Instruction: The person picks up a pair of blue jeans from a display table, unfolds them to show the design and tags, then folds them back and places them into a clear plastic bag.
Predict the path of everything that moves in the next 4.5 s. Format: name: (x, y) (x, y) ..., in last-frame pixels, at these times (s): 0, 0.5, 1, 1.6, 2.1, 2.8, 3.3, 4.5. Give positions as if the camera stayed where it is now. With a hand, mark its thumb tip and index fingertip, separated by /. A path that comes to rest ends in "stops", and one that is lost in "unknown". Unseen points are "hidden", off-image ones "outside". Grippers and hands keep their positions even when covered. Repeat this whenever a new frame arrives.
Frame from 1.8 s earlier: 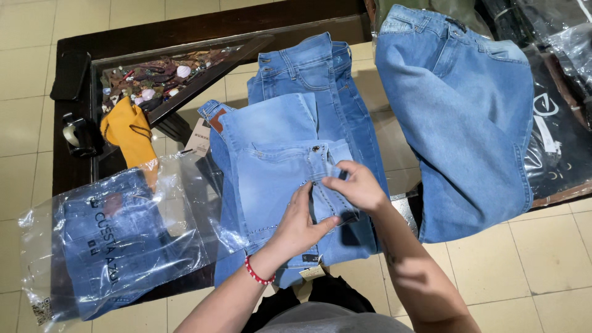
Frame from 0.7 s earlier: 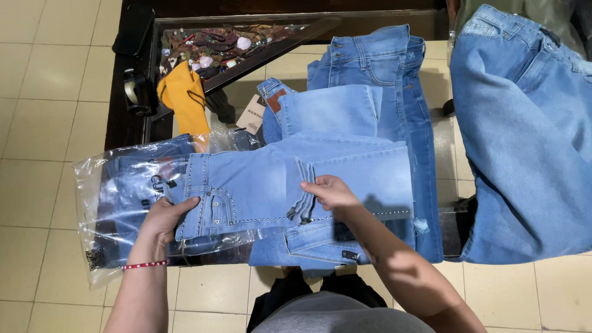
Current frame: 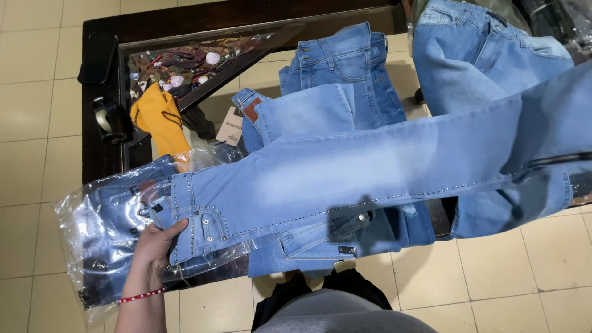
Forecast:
light blue studded jeans: (342, 171) (288, 188) (285, 190) (282, 190) (292, 187) (342, 166) (340, 176) (332, 183)
left hand: (191, 222)/(183, 221) (191, 221)/(182, 221) (193, 220)/(183, 220) (189, 220)/(183, 217) (245, 202)/(240, 186) (384, 179)/(372, 163) (342, 189)/(332, 158) (345, 191)/(331, 158)
right hand: (511, 124)/(520, 125) (306, 184)/(312, 181) (295, 215)/(291, 191) (273, 233)/(277, 200) (291, 200)/(290, 178) (343, 185)/(346, 160) (375, 167)/(361, 156) (383, 222)/(390, 221)

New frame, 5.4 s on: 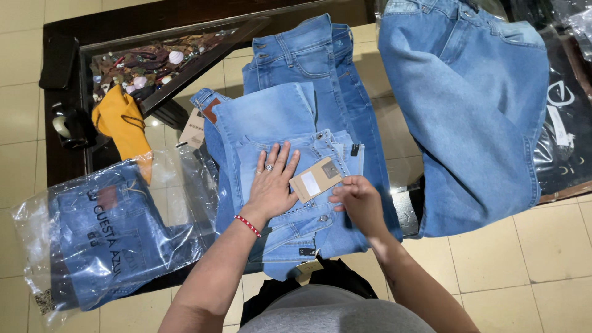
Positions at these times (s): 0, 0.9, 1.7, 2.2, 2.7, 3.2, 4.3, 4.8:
left hand: (306, 191)/(299, 157) (304, 193)/(301, 167) (306, 187)/(299, 184) (312, 191)/(300, 187) (305, 189)/(301, 193) (306, 184)/(302, 170) (272, 155)/(257, 151) (273, 138)/(256, 147)
right hand: (337, 194)/(345, 189) (333, 199)/(323, 174) (351, 198)/(347, 177) (347, 196)/(343, 175) (343, 203)/(336, 178) (326, 208)/(328, 177) (261, 232)/(262, 226) (258, 240)/(262, 239)

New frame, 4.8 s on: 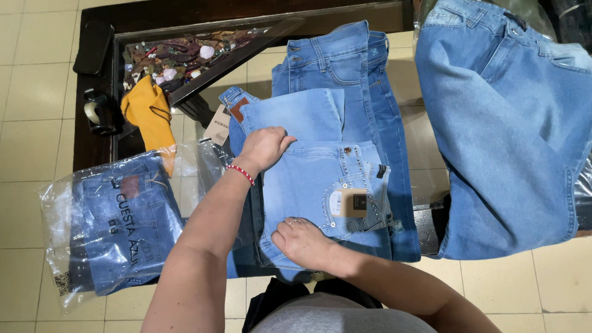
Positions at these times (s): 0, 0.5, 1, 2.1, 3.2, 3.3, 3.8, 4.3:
light blue studded jeans: (322, 188) (323, 187) (327, 188) (320, 191) (305, 186) (305, 187) (302, 193) (301, 187)
left hand: (299, 141)/(281, 149) (315, 157)/(295, 157) (314, 152)/(300, 147) (273, 174)/(262, 176) (273, 167)/(259, 157) (280, 163)/(266, 148) (305, 177)/(291, 144) (318, 188)/(304, 156)
right hand: (275, 243)/(279, 242) (310, 236)/(307, 233) (297, 250)/(307, 234) (359, 151)/(367, 158) (373, 212)/(377, 196) (362, 232)/(366, 212) (301, 211)/(314, 180) (334, 143)/(329, 143)

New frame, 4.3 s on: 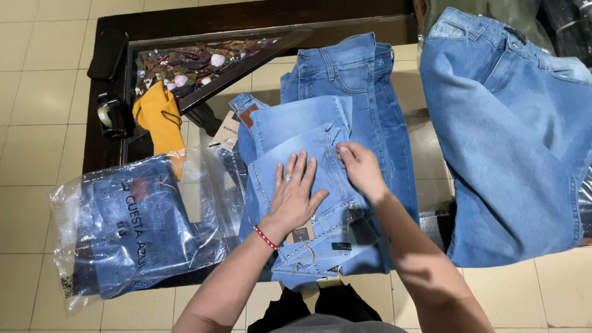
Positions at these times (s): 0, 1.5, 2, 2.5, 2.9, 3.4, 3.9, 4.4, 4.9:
light blue studded jeans: (310, 194) (307, 194) (309, 201) (308, 198) (308, 193) (310, 193) (310, 192) (315, 203) (325, 203)
left hand: (327, 195)/(314, 164) (337, 192)/(318, 165) (308, 169)/(304, 171) (338, 188)/(321, 172) (338, 191)/(327, 174) (283, 206)/(275, 209) (289, 211)/(281, 209) (299, 237)/(278, 229) (342, 281)/(333, 235)
right hand: (342, 152)/(338, 152) (332, 136)/(332, 133) (318, 162)/(315, 162) (330, 125)/(331, 133) (300, 169)/(299, 153) (352, 205)/(362, 198) (336, 200)/(357, 199) (345, 210)/(360, 191) (316, 226)/(324, 221)

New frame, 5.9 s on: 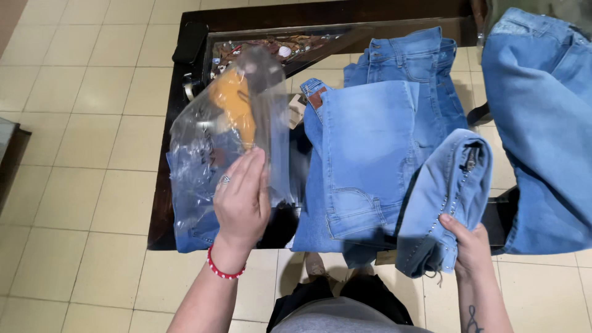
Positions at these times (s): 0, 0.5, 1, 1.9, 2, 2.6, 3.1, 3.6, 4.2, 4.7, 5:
light blue studded jeans: (446, 202) (547, 243) (503, 249) (419, 251) (409, 245) (400, 237) (402, 229) (411, 210) (372, 171) (368, 173) (366, 174)
clear printed plastic bag: (231, 143) (366, 132) (366, 143) (355, 150) (355, 148) (347, 143) (379, 157) (422, 175) (446, 211) (423, 194) (418, 194)
left hand: (265, 179)/(266, 161) (350, 201)/(377, 195) (394, 232)/(389, 197) (369, 205)/(369, 214) (376, 204)/(375, 210) (362, 195)/(374, 194) (390, 226)/(401, 221) (433, 254)/(437, 239) (491, 313)/(499, 294) (472, 294)/(478, 276) (481, 301)/(483, 277)
right hand: (444, 222)/(448, 212) (533, 271)/(540, 261) (494, 299)/(503, 278) (448, 309)/(442, 286) (440, 301)/(434, 279) (430, 288)/(422, 264) (424, 276)/(417, 254) (430, 240)/(431, 218) (381, 189)/(391, 167) (388, 216)/(406, 177) (409, 183)/(417, 168)

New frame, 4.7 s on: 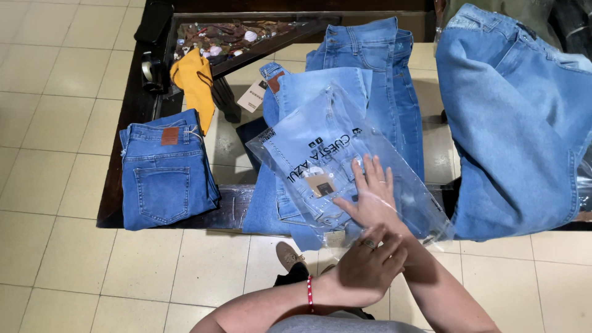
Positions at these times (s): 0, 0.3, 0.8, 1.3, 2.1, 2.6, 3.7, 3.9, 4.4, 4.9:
light blue studded jeans: (322, 159) (323, 161) (321, 169) (337, 180) (361, 193) (387, 168) (321, 133) (315, 149) (315, 149) (313, 153)
clear printed plastic bag: (347, 171) (344, 173) (344, 175) (364, 184) (382, 184) (413, 120) (324, 152) (318, 157) (316, 163) (314, 153)
left hand: (397, 271)/(404, 255) (407, 279)/(412, 257) (302, 234)/(324, 184) (356, 233)/(357, 209) (376, 131)/(371, 132) (326, 119)/(326, 122) (272, 192)/(280, 184) (270, 211)/(276, 199) (270, 236)/(283, 226) (264, 182)/(265, 197)
right hand: (336, 200)/(356, 163) (358, 169)/(370, 156) (347, 184)/(371, 159) (363, 271)/(370, 251) (442, 210)/(423, 204) (510, 182)/(486, 176) (386, 188)/(372, 184) (374, 209)/(364, 201) (361, 235)/(350, 227) (370, 180)/(363, 196)

